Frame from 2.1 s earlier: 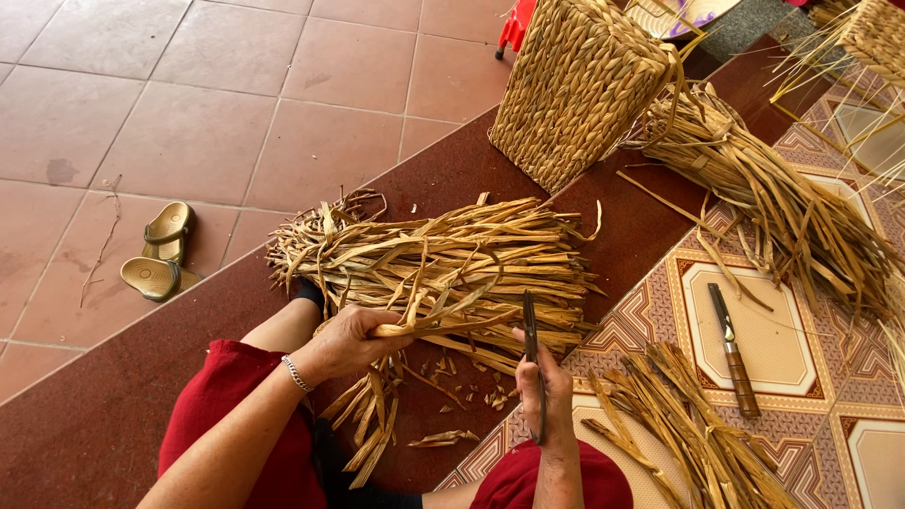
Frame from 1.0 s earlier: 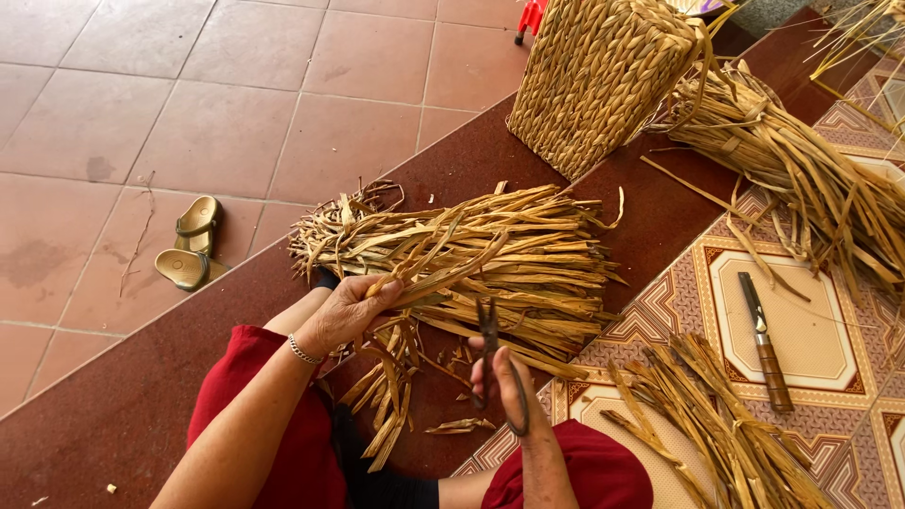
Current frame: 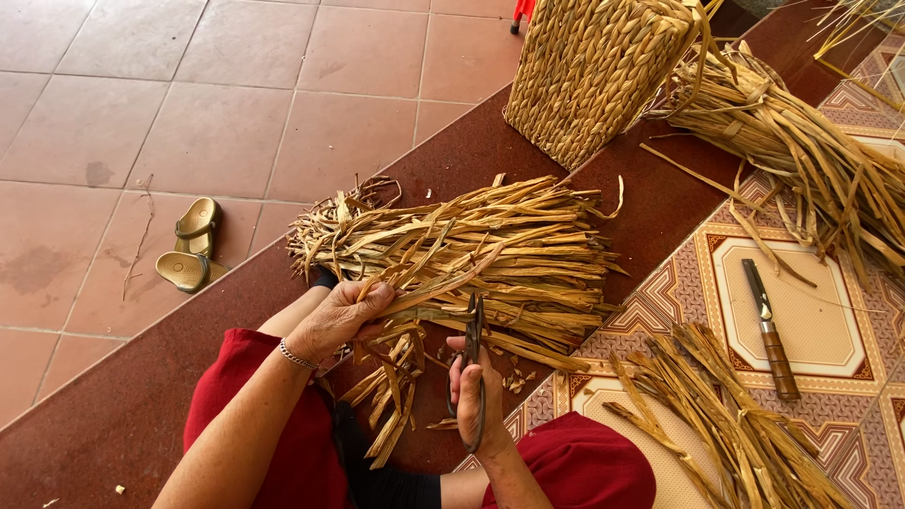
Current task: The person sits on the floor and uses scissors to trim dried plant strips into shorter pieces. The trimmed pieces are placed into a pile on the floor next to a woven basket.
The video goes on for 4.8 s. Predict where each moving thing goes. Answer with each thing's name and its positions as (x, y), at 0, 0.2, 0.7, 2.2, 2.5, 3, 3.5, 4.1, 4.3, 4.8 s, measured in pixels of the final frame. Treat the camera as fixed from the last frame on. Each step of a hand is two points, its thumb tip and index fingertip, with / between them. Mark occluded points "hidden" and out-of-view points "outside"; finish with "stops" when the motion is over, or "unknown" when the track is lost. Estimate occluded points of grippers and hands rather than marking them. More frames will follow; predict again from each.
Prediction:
black metal scissors: (472, 353) (471, 354) (470, 360) (463, 342) (442, 355) (460, 348) (500, 343) stops
handful of dried plant strips: (403, 297) (400, 296) (400, 298) (359, 317) (358, 320) (363, 329) (377, 320) stops
left hand: (385, 288)/(392, 313) (383, 286)/(387, 311) (385, 290)/(384, 315) (332, 297)/(354, 314) (333, 302)/(359, 326) (336, 314)/(358, 333) (354, 305)/(367, 301) (360, 304)/(375, 298) (361, 305)/(379, 303) (353, 306)/(372, 301)
right hand: (477, 366)/(449, 343) (481, 371)/(453, 335) (485, 374)/(448, 344) (485, 330)/(439, 333) (471, 341)/(420, 345) (478, 336)/(437, 345) (505, 344)/(481, 326) (515, 354)/(481, 322) (504, 355)/(476, 325) (515, 348)/(479, 329)

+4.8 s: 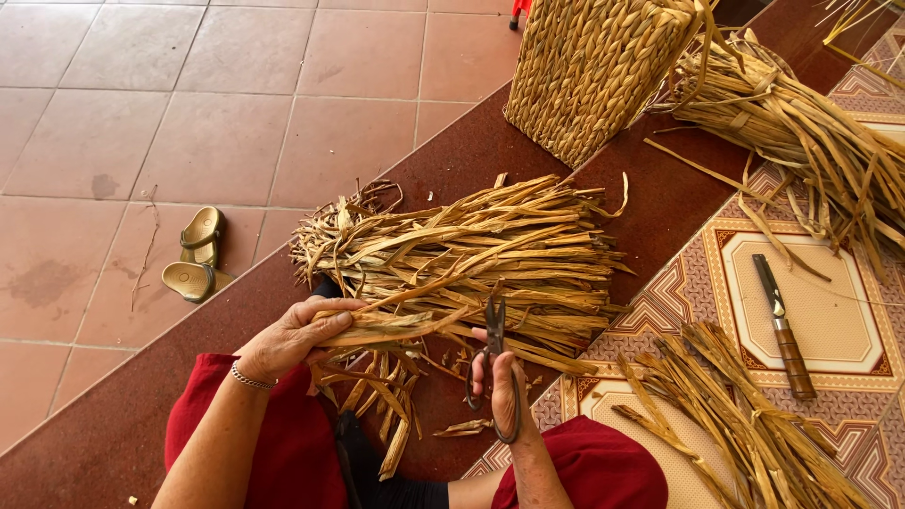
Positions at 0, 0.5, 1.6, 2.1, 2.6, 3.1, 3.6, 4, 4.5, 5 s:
handful of dried plant strips: (373, 324) (381, 335) (443, 332) (730, 386) (771, 460) (788, 459) hidden hidden hidden hidden
loose pile of dried plant strips: (738, 418) (738, 418) (738, 418) (738, 418) (738, 418) (738, 418) (738, 418) (755, 452) (781, 443) (784, 421)
left hand: (345, 316)/(365, 310) (349, 329)/(366, 325) (448, 367)/(451, 324) (427, 359)/(424, 282) (439, 340)/(440, 289) (432, 341)/(436, 304) (427, 343)/(432, 316) (433, 346)/(437, 317) (399, 347)/(399, 319) (421, 351)/(426, 324)
right hand: (512, 354)/(476, 334) (508, 347)/(471, 334) (394, 374)/(407, 345) (776, 401)/(750, 393) (799, 498)/(787, 493) (769, 501)/(742, 500) (763, 377)/(766, 386) (687, 357)/(702, 348) (683, 445)/(753, 392) (708, 396)/(730, 344)

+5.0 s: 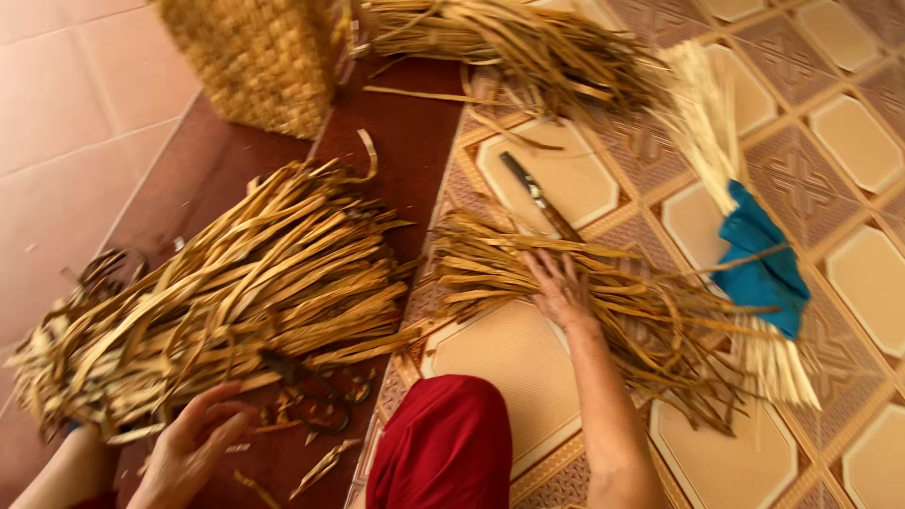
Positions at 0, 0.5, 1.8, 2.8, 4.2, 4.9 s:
black metal scissors: (308, 386) (308, 386) (413, 339) (284, 385) (284, 418) (442, 323)
loose pile of dried plant strips: (580, 294) (534, 310) stops
handful of dried plant strips: hidden hidden (273, 383) (178, 422) (213, 428) (326, 292)
left hand: (238, 420)/(237, 387) (237, 389)/(236, 368) (340, 426)/(338, 402) (212, 409)/(224, 381) (249, 397)/(263, 402) (354, 291)/(354, 271)
right hand: (530, 300)/(525, 250) (347, 398)/(355, 379) (429, 327)/(406, 325) (292, 388)/(267, 358) (273, 426)/(277, 391) (463, 313)/(431, 297)

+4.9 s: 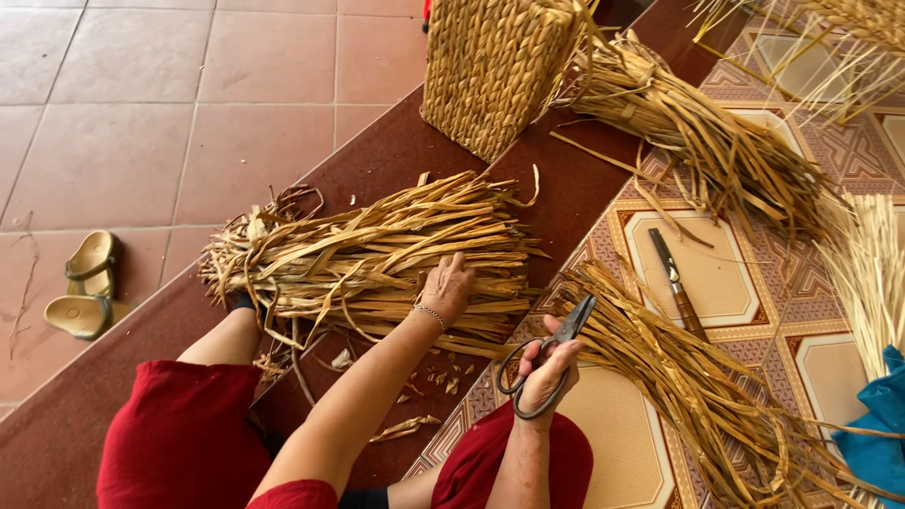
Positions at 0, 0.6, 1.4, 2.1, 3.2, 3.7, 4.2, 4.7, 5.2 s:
black metal scissors: (557, 346) (461, 349) (422, 370) (519, 343) (486, 346) (439, 366) (433, 370) (430, 366) (551, 354)
handful of dried plant strips: (441, 283) (378, 325) (370, 335) (362, 281) (387, 334) (382, 332) (379, 327) (383, 326) (391, 318)
left hand: (465, 291)/(471, 273) (415, 323)/(420, 324) (410, 326)/(413, 333) (393, 275)/(392, 275) (404, 342)/(396, 337) (429, 327)/(420, 332) (420, 332)/(421, 337) (417, 330)/(419, 337) (423, 318)/(423, 321)
right hand: (582, 344)/(547, 320) (464, 347)/(448, 320) (414, 369)/(415, 337) (538, 343)/(502, 321) (486, 334)/(475, 313) (429, 362)/(431, 333) (424, 364)/(426, 333) (422, 369)/(425, 337) (575, 353)/(537, 329)

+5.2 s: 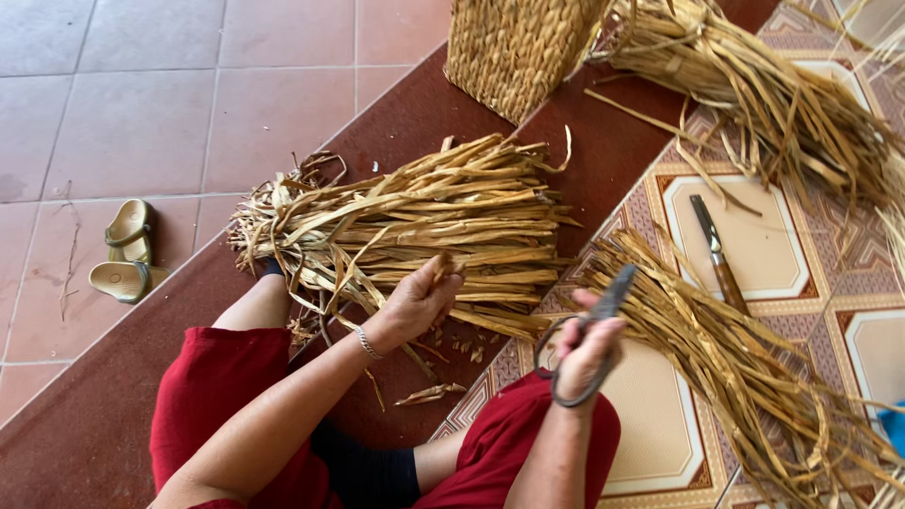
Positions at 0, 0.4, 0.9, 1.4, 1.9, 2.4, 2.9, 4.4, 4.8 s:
black metal scissors: (594, 325) (649, 332) (554, 316) (484, 331) (481, 325) (460, 329) (440, 345) (464, 344) (457, 341)
handful of dried plant strips: (430, 283) (485, 317) (465, 290) (430, 286) (428, 287) (372, 237) (319, 222) (405, 302) (406, 298)
left hand: (462, 284)/(461, 287) (504, 332)/(514, 322) (502, 292)/(503, 293) (465, 289)/(464, 292) (465, 292)/(460, 297) (392, 219)/(399, 224) (318, 190)/(338, 205) (442, 302)/(447, 303) (439, 301)/(446, 301)
right hand: (621, 325)/(579, 300) (687, 339)/(640, 304) (561, 305)/(539, 282) (475, 322)/(471, 307) (475, 319)/(466, 304) (431, 335)/(446, 314) (415, 354)/(426, 338) (457, 338)/(445, 314) (454, 336)/(440, 327)

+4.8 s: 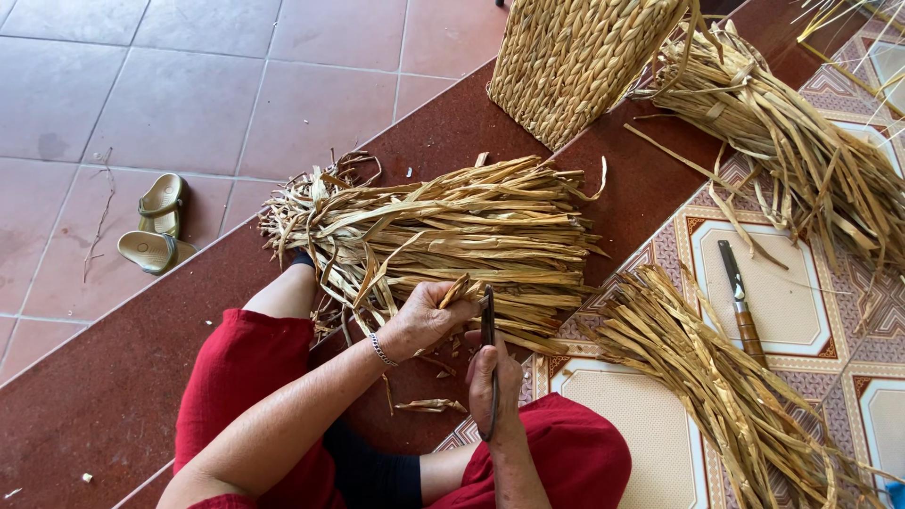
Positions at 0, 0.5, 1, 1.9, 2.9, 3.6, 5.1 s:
black metal scissors: (489, 351) (612, 349) (609, 342) (506, 348) (486, 350) (614, 350) (490, 346)
handful of dried plant strips: (443, 303) (462, 306) (492, 311) (445, 305) (445, 307) (487, 282) (447, 296)
left hand: (475, 309)/(481, 311) (491, 311)/(489, 315) (504, 324)/(509, 323) (473, 309)/(469, 318) (474, 316)/(477, 322) (503, 288)/(502, 284) (481, 301)/(478, 307)
right hand: (490, 346)/(471, 336) (649, 350)/(595, 326) (640, 338)/(590, 319) (496, 337)/(490, 313) (484, 342)/(479, 324) (658, 351)/(597, 322) (486, 338)/(477, 325)

